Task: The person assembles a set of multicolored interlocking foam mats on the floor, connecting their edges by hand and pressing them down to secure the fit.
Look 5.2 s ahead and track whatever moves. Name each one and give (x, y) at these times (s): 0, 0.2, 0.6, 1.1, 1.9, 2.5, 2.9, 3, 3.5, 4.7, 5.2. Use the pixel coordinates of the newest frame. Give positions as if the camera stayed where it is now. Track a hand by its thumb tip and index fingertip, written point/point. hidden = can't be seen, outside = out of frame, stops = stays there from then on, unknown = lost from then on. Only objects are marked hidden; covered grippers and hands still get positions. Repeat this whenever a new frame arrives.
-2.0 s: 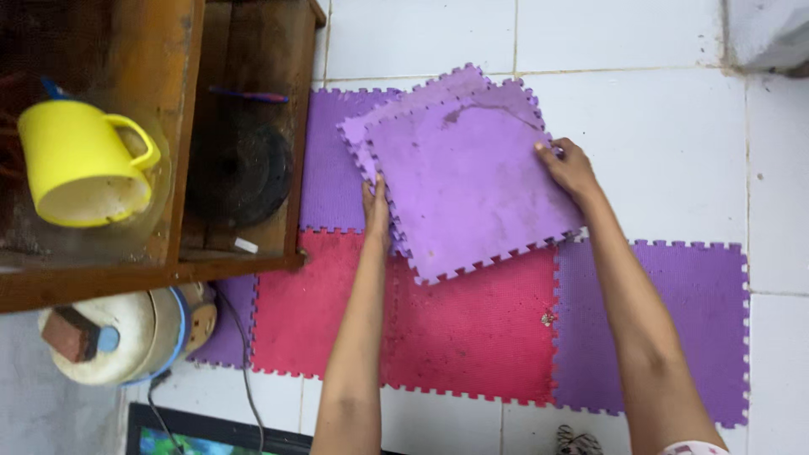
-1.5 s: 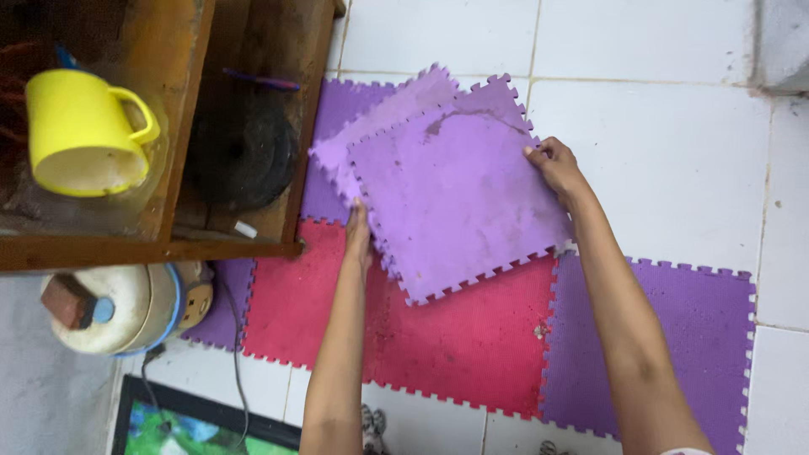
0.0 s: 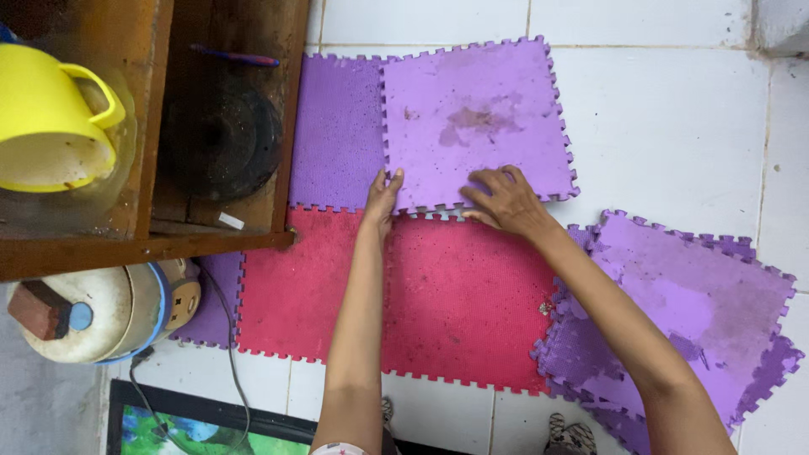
light purple foam mat with brown stain: (475, 124) (476, 126) (485, 137) (490, 134) (487, 136) (485, 141) (487, 139) (487, 138) (488, 137) (483, 148) (480, 149)
left hand: (400, 167)/(393, 162) (406, 172)/(389, 168) (409, 172)/(396, 155) (403, 167)/(400, 162) (388, 169)/(385, 164) (394, 177)/(383, 166) (398, 179)/(387, 169) (392, 176)/(385, 157) (434, 174)/(399, 151) (439, 155)/(408, 78) (437, 149)/(414, 123)
right hand: (472, 202)/(467, 184) (524, 166)/(540, 149) (553, 154)/(559, 162) (561, 149)/(563, 151) (556, 156)/(559, 160) (553, 161)/(560, 163) (552, 162)/(558, 164) (552, 162)/(559, 165) (552, 158)/(565, 162) (544, 171)/(559, 180) (541, 175)/(560, 182)

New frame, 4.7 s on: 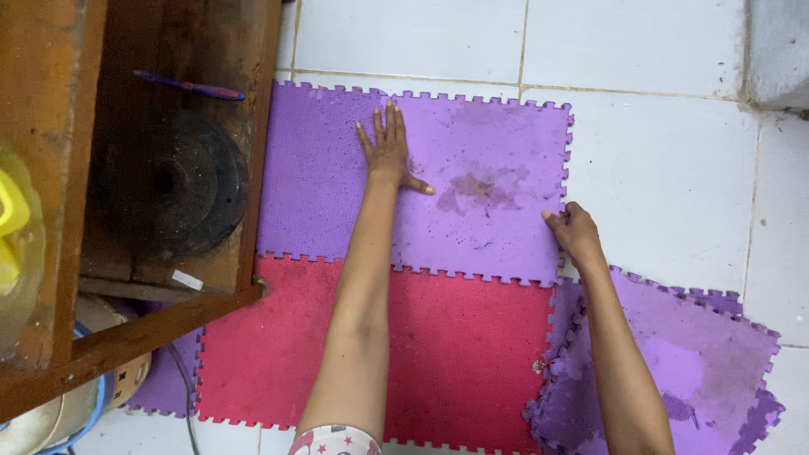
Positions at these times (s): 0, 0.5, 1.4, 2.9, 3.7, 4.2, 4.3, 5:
light purple foam mat with brown stain: (478, 187) (473, 185) (472, 185) (465, 183) (461, 173) (449, 162) (443, 162) (470, 187)
light purple foam mat with peeling patches: (670, 373) (670, 373) (670, 373) (670, 373) (670, 373) (670, 373) (670, 373) (641, 388)
dark purple half-peeled foam mat: (571, 411) (571, 411) (571, 411) (571, 411) (571, 411) (571, 411) (571, 411) (614, 430)
left hand: (429, 195)/(394, 108) (428, 192)/(401, 161) (447, 274)/(427, 224) (471, 272)/(435, 212) (498, 271)/(459, 209) (495, 256)/(460, 202) (500, 256)/(470, 206) (581, 317)/(551, 291)
right hand: (543, 213)/(558, 222) (539, 216)/(558, 222) (517, 265)/(571, 214) (504, 278)/(545, 217) (495, 274)/(544, 205) (507, 266)/(545, 237) (558, 255)/(572, 252) (726, 380)/(750, 405)

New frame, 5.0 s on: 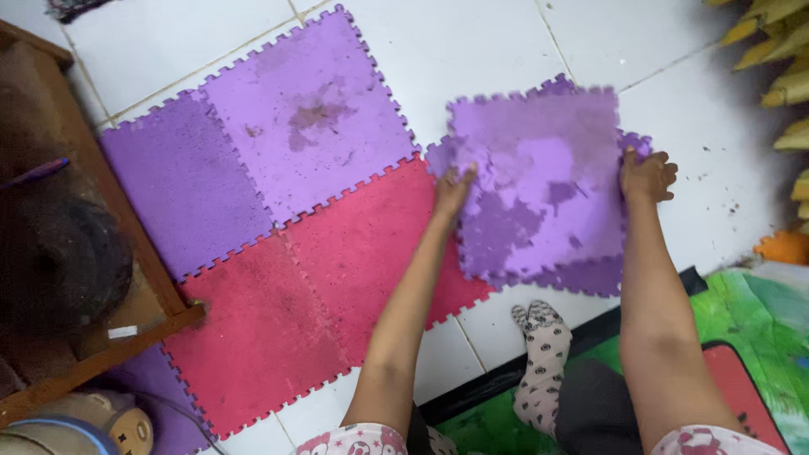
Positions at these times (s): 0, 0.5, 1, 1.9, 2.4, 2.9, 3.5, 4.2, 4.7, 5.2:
light purple foam mat with peeling patches: (537, 185) (441, 74) (253, 104) (264, 86) stops
dark purple half-peeled foam mat: (575, 246) (563, 178) (541, 56) (502, 16) (493, 13) outside (486, 6) (482, 16) stops
left hand: (477, 165)/(456, 164) (360, 118)/(369, 116) (248, 173)/(259, 163) (446, 123)/(417, 110) (451, 96)/(415, 80) (453, 89)/(420, 76) (446, 96)/(415, 83) (445, 104)/(413, 86) (443, 115)/(416, 84) (446, 118)/(417, 90)
right hand: (621, 150)/(652, 159) (644, 121)/(649, 135) outside outside (556, 5)/outside outside outside (552, 3)/outside (551, 11)/(562, 1) (470, 21)/outside

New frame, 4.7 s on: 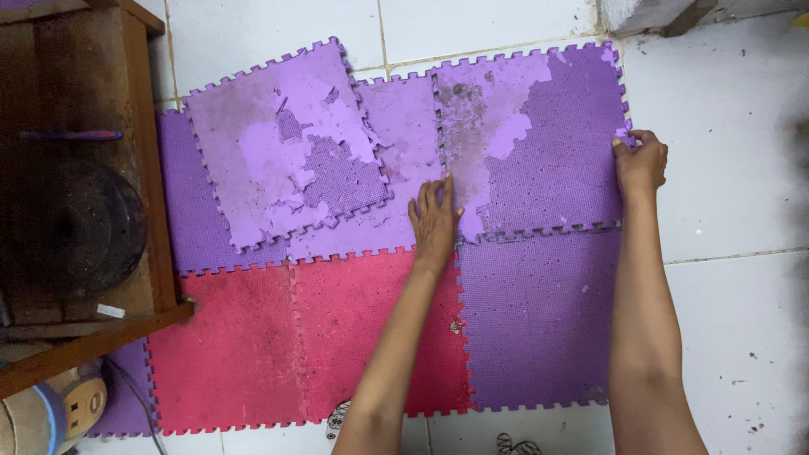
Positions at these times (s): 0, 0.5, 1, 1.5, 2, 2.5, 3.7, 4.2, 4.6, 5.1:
dark purple half-peeled foam mat: (531, 144) (535, 148) (533, 147) (535, 145) (537, 142) (534, 145) (531, 163) (533, 156) (531, 153) (545, 154)
left hand: (462, 212)/(445, 175) (465, 214)/(446, 177) (463, 229)/(445, 181) (464, 230)/(448, 180) (467, 226)/(445, 176) (464, 218)/(446, 182) (458, 227)/(443, 187) (459, 228)/(445, 188) (457, 229)/(442, 185) (455, 213)/(449, 173)
right hand: (615, 143)/(631, 136) (525, 129)/(556, 97) (430, 128)/(437, 92) (449, 117)/(448, 92) (584, 120)/(632, 110) (580, 125)/(628, 113) (439, 143)/(436, 110) (439, 145)/(440, 109) (446, 128)/(446, 106) (609, 158)/(650, 157)

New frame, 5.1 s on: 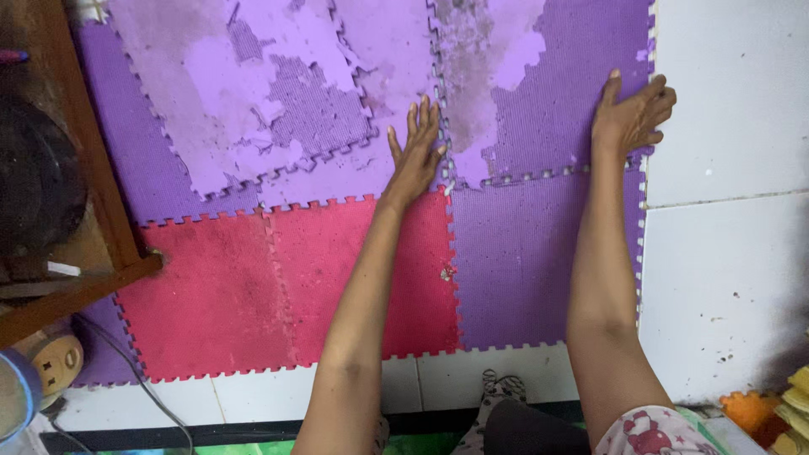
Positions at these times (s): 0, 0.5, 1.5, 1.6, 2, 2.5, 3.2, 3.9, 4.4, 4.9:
dark purple half-peeled foam mat: (544, 78) (538, 91) (532, 61) (530, 57) (531, 55) (518, 77) (491, 92) (518, 65) (517, 49) (536, 65)
left hand: (443, 153)/(435, 106) (439, 149)/(436, 105) (456, 157)/(430, 117) (454, 156)/(429, 116) (451, 157)/(428, 110) (451, 195)/(424, 113) (456, 191)/(406, 124) (537, 199)/(542, 155) (546, 183)/(551, 141) (488, 158)/(467, 105)
right hand: (613, 81)/(658, 79) (602, 88)/(644, 88) (417, 51)/(417, 16) (411, 38)/(413, 0) (414, 47)/(420, 5) (527, 100)/(543, 71) (585, 143)/(604, 125) (606, 143)/(631, 131) (607, 114)/(646, 96) (575, 115)/(616, 100)

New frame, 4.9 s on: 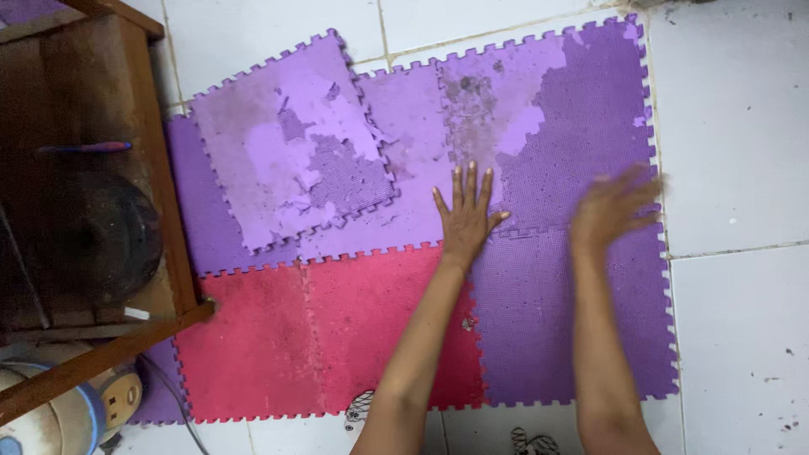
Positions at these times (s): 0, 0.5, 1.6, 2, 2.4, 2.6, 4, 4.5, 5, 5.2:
light purple foam mat with peeling patches: (292, 143) (292, 143) (293, 142) (326, 113) (334, 97) (314, 83) (317, 68) (327, 64) (331, 78) (327, 74)
left hand: (511, 213)/(489, 167) (366, 199)/(347, 187) (269, 209)/(274, 203) (307, 184)/(312, 176) (272, 187)/(283, 165) (264, 187)/(278, 160) (264, 197)/(288, 183) (289, 176)/(300, 168) (314, 176)/(291, 174) (315, 181)/(289, 181)
right hand: (595, 173)/(636, 159) (485, 174)/(495, 137) (405, 158)/(405, 153) (436, 151)/(440, 126) (446, 132)/(445, 120) (442, 118)/(442, 110) (425, 61)/(433, 66) (390, 16)/outside (292, 88)/(279, 51) (286, 85)/(272, 46)

